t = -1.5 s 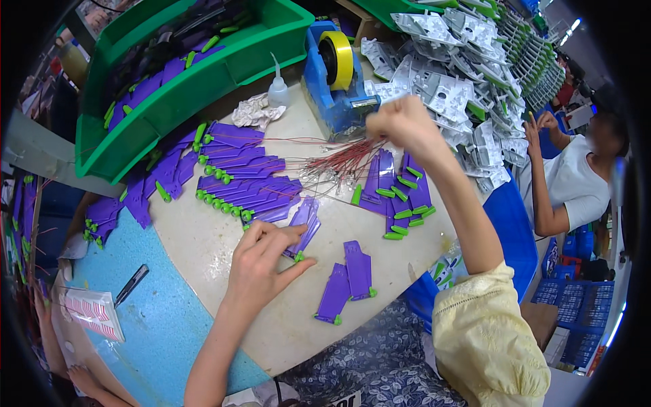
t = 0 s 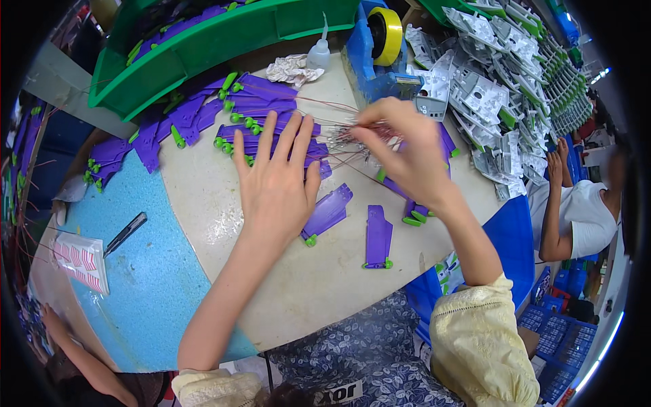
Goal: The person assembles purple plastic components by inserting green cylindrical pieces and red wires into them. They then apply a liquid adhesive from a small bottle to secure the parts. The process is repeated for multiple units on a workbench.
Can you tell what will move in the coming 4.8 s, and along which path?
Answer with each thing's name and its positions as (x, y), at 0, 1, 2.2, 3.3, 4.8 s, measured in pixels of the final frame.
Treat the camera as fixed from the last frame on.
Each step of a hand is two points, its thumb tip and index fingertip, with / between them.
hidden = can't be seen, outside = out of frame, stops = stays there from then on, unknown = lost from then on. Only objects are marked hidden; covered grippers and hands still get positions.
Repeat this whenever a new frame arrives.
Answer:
purple plastic fin with green piece: (317, 171) (305, 183) stops
purple plastic fin with green piece: (328, 212) (318, 212) (325, 218) (333, 201) (313, 194)
purple plastic fin with green piece: (378, 236) (378, 236) (378, 236) (378, 236) (361, 244)
thin red wire: (358, 126) (339, 218) (374, 249) (358, 170) (354, 170)
left hand: (312, 167)/(307, 121) (316, 237)/(310, 216) (324, 240)/(309, 209) (329, 250)/(305, 238) (353, 271)/(351, 253)
right hand: (358, 131)/(363, 123) (335, 226)/(331, 218) (333, 234)/(325, 227) (412, 67)/(407, 83) (367, 120)/(371, 116)

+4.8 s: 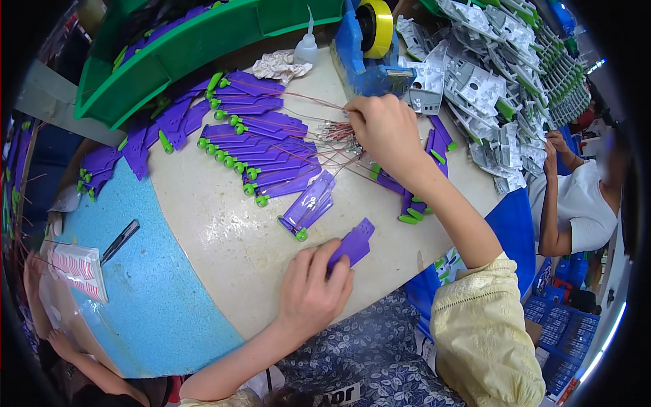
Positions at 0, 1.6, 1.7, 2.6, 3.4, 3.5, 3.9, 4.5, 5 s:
small translucent glue bottle: (306, 49) (306, 49) (306, 49) (306, 49) (306, 49) (306, 49) (306, 49) (332, 60) (354, 175)
purple plastic fin with green piece: (352, 245) (319, 218) (320, 216) (327, 210) (322, 212) (323, 213) (301, 231) (329, 229) hidden
purple plastic fin with green piece: (254, 83) (254, 83) (254, 83) (254, 83) (254, 83) (254, 83) (254, 83) (246, 116) (258, 155)
thin red wire: (346, 110) (334, 204) (337, 198) (352, 177) (355, 180) (355, 180) hidden hidden hidden
left hand: (346, 272)/(343, 254) (324, 252)/(308, 225) (325, 253)/(308, 230) (324, 256)/(310, 236) (318, 250)/(319, 223) (318, 248)/(323, 213) (321, 252)/(302, 204) (291, 169)/(264, 131) (246, 186)/(249, 160)
right hand: (354, 116)/(359, 111) (331, 226)/(327, 222) (332, 223)/(330, 219) (394, 100)/(399, 113) (349, 220)/(343, 204) (359, 198)/(359, 189) (311, 238)/(321, 237) (313, 66)/(321, 49) (343, 186)/(335, 148)

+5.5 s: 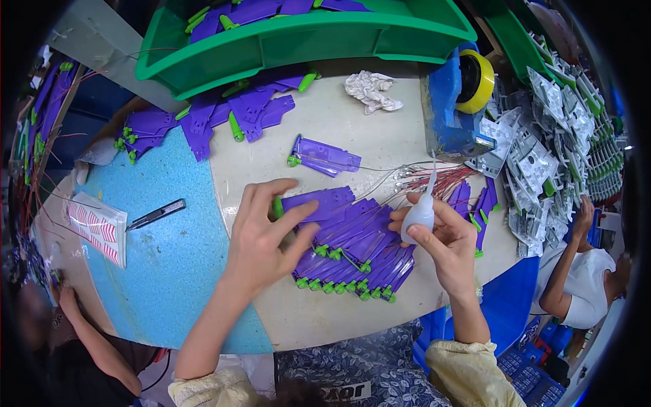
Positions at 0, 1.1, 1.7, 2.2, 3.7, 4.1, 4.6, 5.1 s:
small translucent glue bottle: (418, 219) (422, 205) (425, 201) (426, 213) (424, 206) (433, 208) (398, 204) (421, 205)
purple plastic fin with green piece: (325, 157) (333, 179) (333, 180) (318, 115) stops
purple plastic fin with green piece: (317, 203) (334, 213) (334, 213) (327, 205) (308, 144) stops
purple plastic fin with green piece: hidden hidden hidden (342, 226) (330, 197) (331, 164) (324, 186) (325, 186)
left hand: (303, 219)/(309, 194) (317, 201)/(312, 168) (316, 200)/(310, 166) (305, 229)/(302, 209) (316, 218)/(319, 196) (315, 199)/(325, 165) (309, 206)/(302, 176) (308, 205)/(303, 174)
right hand: (406, 229)/(405, 195) (405, 204)/(411, 200) (408, 200)/(412, 196) (412, 212)/(415, 207) (411, 200)/(413, 200) (430, 201)/(423, 202) (379, 203)/(388, 199) (406, 203)/(412, 202)

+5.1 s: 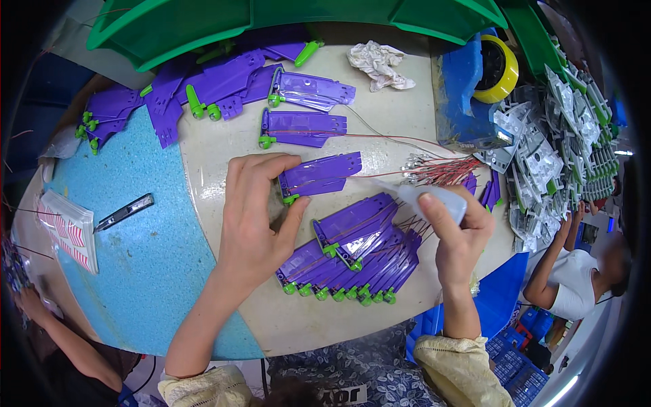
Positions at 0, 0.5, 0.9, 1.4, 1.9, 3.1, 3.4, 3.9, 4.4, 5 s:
small translucent glue bottle: (434, 202) (416, 92) (412, 95) (412, 95) (412, 95) (412, 95) (412, 95) (421, 228) (405, 209) (424, 210)
purple plastic fin with green piece: (320, 175) (321, 175) (312, 180) (305, 180) (311, 180) (315, 179) (326, 164) (315, 134) stops
purple plastic fin with green piece: (353, 218) (353, 218) (353, 218) (353, 218) (353, 218) (353, 218) (353, 218) (334, 212) (319, 182) (319, 184)
left hand: (299, 197)/(295, 161) (302, 196)/(293, 159) (304, 199)/(292, 157) (307, 200)/(292, 159) (307, 199)/(296, 166) (305, 198)/(299, 174) (310, 200)/(311, 174) (317, 229)/(311, 192) (302, 207)/(301, 163) (300, 208)/(298, 164)
right hand: (417, 198)/(421, 197) (401, 101)/(411, 77) (329, 171)/(327, 155) (328, 186)/(330, 175) (332, 168)/(331, 160) (360, 160)/(385, 161) (420, 112)/(455, 80) (411, 238)/(410, 220) (383, 207)/(395, 198) (400, 208)/(411, 201)

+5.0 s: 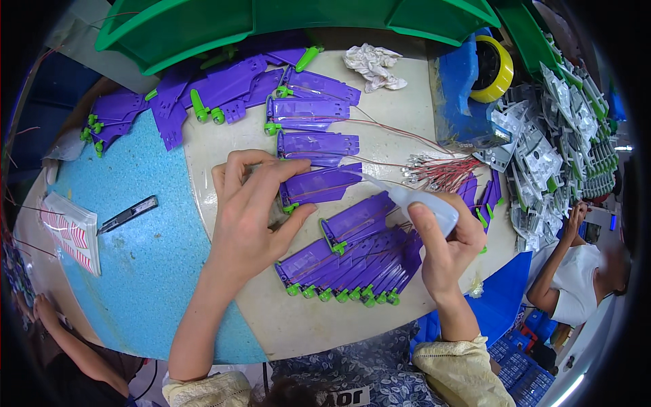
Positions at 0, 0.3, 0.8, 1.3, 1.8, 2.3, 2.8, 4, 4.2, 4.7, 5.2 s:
small translucent glue bottle: (425, 209) (424, 214) (403, 218) (442, 235) (414, 243) (402, 258) (432, 258) (407, 267) (445, 257) (423, 268) (421, 261)
purple plastic fin with green piece: (321, 184) (321, 184) (307, 147) stops
purple plastic fin with green piece: (358, 218) (358, 218) (324, 203) (315, 171) stops
purple plastic fin with green piece: hidden (311, 259) (311, 259) (315, 248) (309, 221) (291, 176) (291, 176) (291, 176) (291, 176) (291, 176) hidden
purple plastic fin with green piece: hidden hidden hidden hidden (326, 255) (312, 232) (293, 204) (293, 204) (293, 204) (293, 204) hidden
purple plastic fin with green piece: hidden hidden hidden hidden hidden (333, 259) (336, 255) (295, 209) (295, 209) (295, 209) hidden
purple plastic fin with green piece: hidden hidden hidden hidden hidden hidden hidden (356, 255) (358, 251) (338, 237) (322, 217)
purple plastic fin with green piece: hidden hidden hidden hidden hidden hidden hidden hidden hidden (371, 255) (348, 244)
left hand: (303, 210)/(301, 166) (307, 211)/(307, 167) (296, 228)/(288, 213) (294, 274)/(299, 251) (294, 239)/(289, 211) (287, 251)/(282, 239) (310, 279)/(302, 266) (310, 258)/(301, 249) (342, 295)/(331, 279) (315, 257)/(308, 250) (331, 268)/(319, 266)
right hand: (402, 208)/(412, 200) (411, 212)/(414, 206) (384, 217)/(393, 211) (431, 229)/(431, 227) (390, 241)/(403, 230) (380, 258)/(391, 245) (411, 255)/(417, 247) (392, 264)/(400, 252) (433, 255)/(432, 250) (405, 264)/(413, 256) (402, 260)/(412, 249)

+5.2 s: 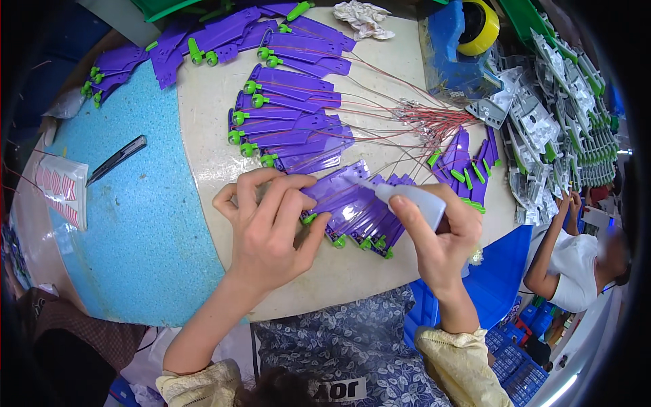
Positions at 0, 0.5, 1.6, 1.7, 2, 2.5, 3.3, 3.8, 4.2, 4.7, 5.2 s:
small translucent glue bottle: (414, 203) (456, 213) (441, 231) (435, 234) (472, 232) (432, 243) (439, 267) (424, 276) (418, 267) (412, 241) (400, 228)
purple plastic fin with green piece: (336, 187) (322, 177) hidden hidden hidden hidden hidden hidden hidden hidden hidden
purple plastic fin with green piece: (356, 209) (351, 199) (323, 172) (323, 172) hidden hidden hidden hidden hidden hidden hidden
purple plastic fin with green piece: hidden hidden (352, 204) (353, 203) (338, 185) (338, 185) (338, 185) (338, 185) (338, 185) (338, 185) hidden
purple plastic fin with green piece: hidden hidden (388, 211) (388, 211) (381, 204) (357, 212) (347, 205) (347, 205) (347, 205) (347, 205) (357, 208)
purple plastic fin with green piece: hidden hidden (394, 232) (394, 232) (394, 232) (394, 232) (361, 236) (357, 240) stops
left hand: (317, 217)/(304, 210) (326, 234)/(317, 224) (326, 228)/(318, 222) (326, 227)/(318, 220) (357, 252)/(343, 233) (335, 236)/(328, 225) (337, 257)/(332, 252) (274, 261)/(272, 250) (265, 253)/(262, 242) (272, 244)/(274, 224) (293, 240)/(318, 210)
right hand: (393, 201)/(404, 192) (438, 209)/(440, 206) (416, 225)/(426, 217) (417, 227)/(427, 219) (455, 226)/(455, 222) (414, 239)/(427, 229) (414, 264)/(428, 253) (400, 279)/(412, 264) (389, 268)/(405, 254) (385, 241)/(399, 226) (373, 229)/(387, 215)

